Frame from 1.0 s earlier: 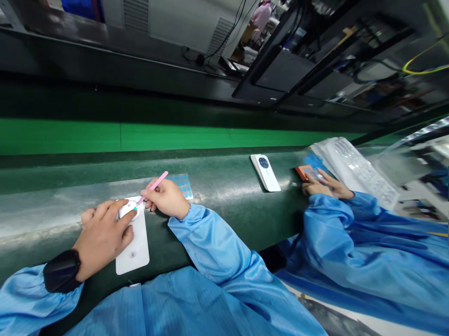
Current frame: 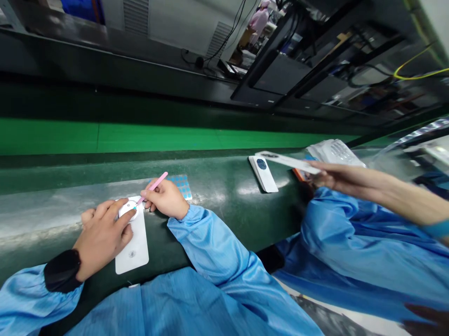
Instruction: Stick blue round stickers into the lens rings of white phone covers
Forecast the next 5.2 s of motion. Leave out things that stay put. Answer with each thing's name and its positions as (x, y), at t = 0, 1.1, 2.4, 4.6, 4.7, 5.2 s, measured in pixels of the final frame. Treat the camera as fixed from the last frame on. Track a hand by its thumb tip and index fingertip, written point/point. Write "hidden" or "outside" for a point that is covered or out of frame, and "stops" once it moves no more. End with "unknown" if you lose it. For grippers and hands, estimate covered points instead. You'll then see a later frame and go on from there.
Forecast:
pink tweezers: (152, 188) (152, 187) (150, 185) (145, 185) (146, 185) (143, 185)
white phone cover: (131, 238) (132, 239) (142, 249) hidden hidden hidden
white phone cover: hidden (232, 115) (232, 115) (232, 115) (220, 109) (205, 105)
blue round sticker: (135, 207) hidden (138, 231) hidden hidden hidden
left hand: (125, 221)/(134, 213) (125, 218)/(132, 211) (125, 233)/(129, 225) (159, 119)/(152, 117) (167, 125)/(160, 120) (173, 128)/(164, 124)
right hand: (127, 191)/(143, 196) (127, 193)/(141, 196) (135, 188)/(142, 191) (118, 162)/(135, 189) (120, 165)/(134, 189) (116, 173)/(124, 189)

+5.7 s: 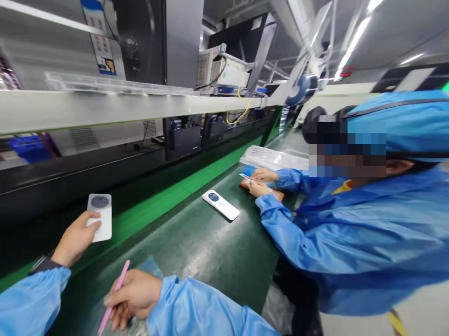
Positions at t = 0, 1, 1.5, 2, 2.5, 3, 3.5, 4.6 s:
pink tweezers: (114, 297) (141, 270) (141, 271) (129, 297) (132, 299) (130, 300) (129, 299) (126, 304)
white phone cover: (100, 217) outside outside outside outside outside stops
blue round sticker: hidden hidden (131, 305) outside outside outside outside outside
left hand: (99, 223)/(97, 221) outside outside outside outside outside outside outside
right hand: (86, 305)/(101, 314) (124, 292)/(135, 282) (120, 289)/(137, 283) (101, 329)/(126, 317) (108, 325)/(125, 324) (105, 328)/(123, 324) (98, 329)/(123, 324) (102, 332)/(120, 330)

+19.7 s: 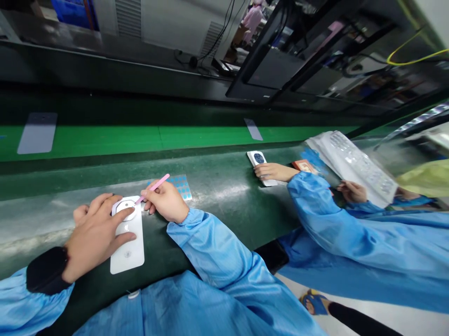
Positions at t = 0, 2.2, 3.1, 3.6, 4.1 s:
pink tweezers: (153, 189) (175, 172) (167, 167) (166, 167) (160, 187)
white phone cover: (127, 234) (59, 116) stops
white phone cover: (38, 133) hidden (136, 234) stops
blue round sticker: hidden hidden hidden (153, 182) (141, 211)
right hand: (130, 190)/(140, 195) (155, 171)/(167, 175) (152, 171)/(160, 171) (149, 169)/(160, 172) (135, 193)/(151, 196)

